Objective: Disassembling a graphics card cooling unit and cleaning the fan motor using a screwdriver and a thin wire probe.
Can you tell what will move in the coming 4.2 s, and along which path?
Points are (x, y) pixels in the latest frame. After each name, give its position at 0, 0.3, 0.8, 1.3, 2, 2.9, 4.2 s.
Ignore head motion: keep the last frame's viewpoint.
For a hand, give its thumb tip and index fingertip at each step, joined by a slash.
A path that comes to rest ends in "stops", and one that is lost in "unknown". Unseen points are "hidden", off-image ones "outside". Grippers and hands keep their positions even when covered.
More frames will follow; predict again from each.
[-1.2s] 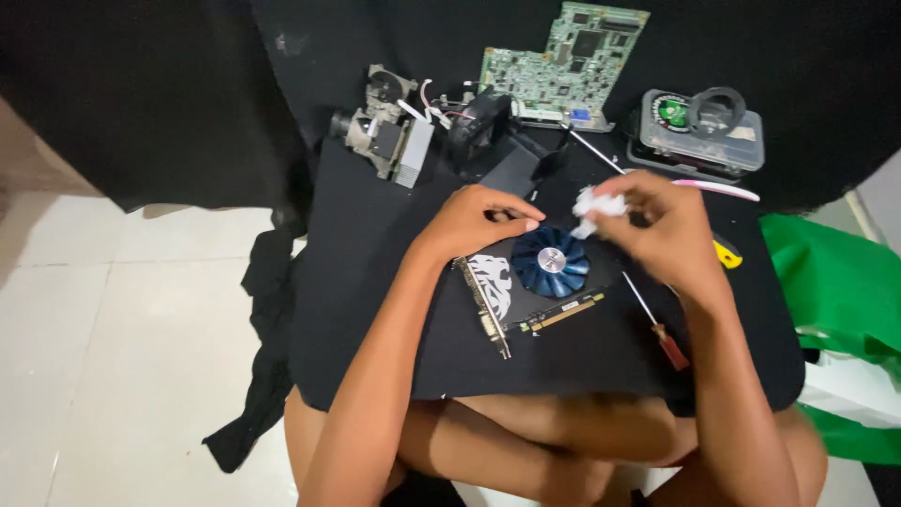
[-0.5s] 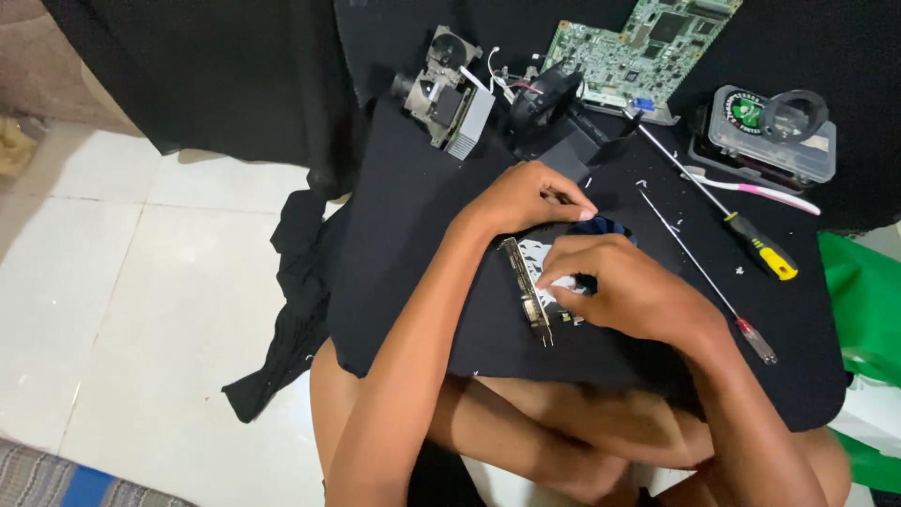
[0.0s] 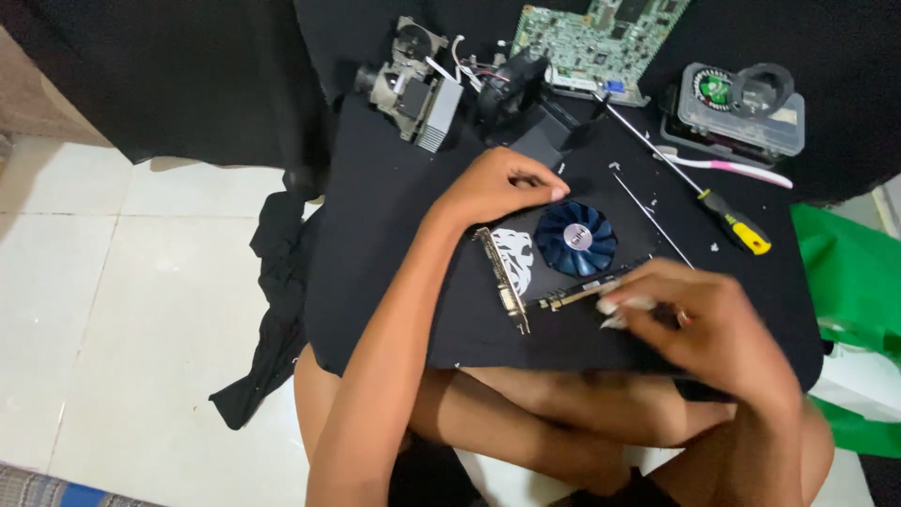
crumpled white tissue: (622, 308) (646, 262) (687, 268) (723, 246) stops
red-handled screwdriver: (684, 302) (684, 302) (684, 302) (690, 299) (678, 398) (650, 380) (653, 389)
left hand: (562, 191)/(568, 191) (560, 182)/(561, 186) (570, 181)/(567, 192) (575, 199)/(575, 199) (593, 294)/(593, 190) (595, 275)/(597, 187) (590, 290)/(584, 190)
right hand: (616, 313)/(601, 307) (638, 271)/(636, 259) (699, 267)/(694, 260) (682, 304)/(704, 310) (694, 423)/(687, 408) (654, 400)/(647, 379) (658, 410)/(648, 390)

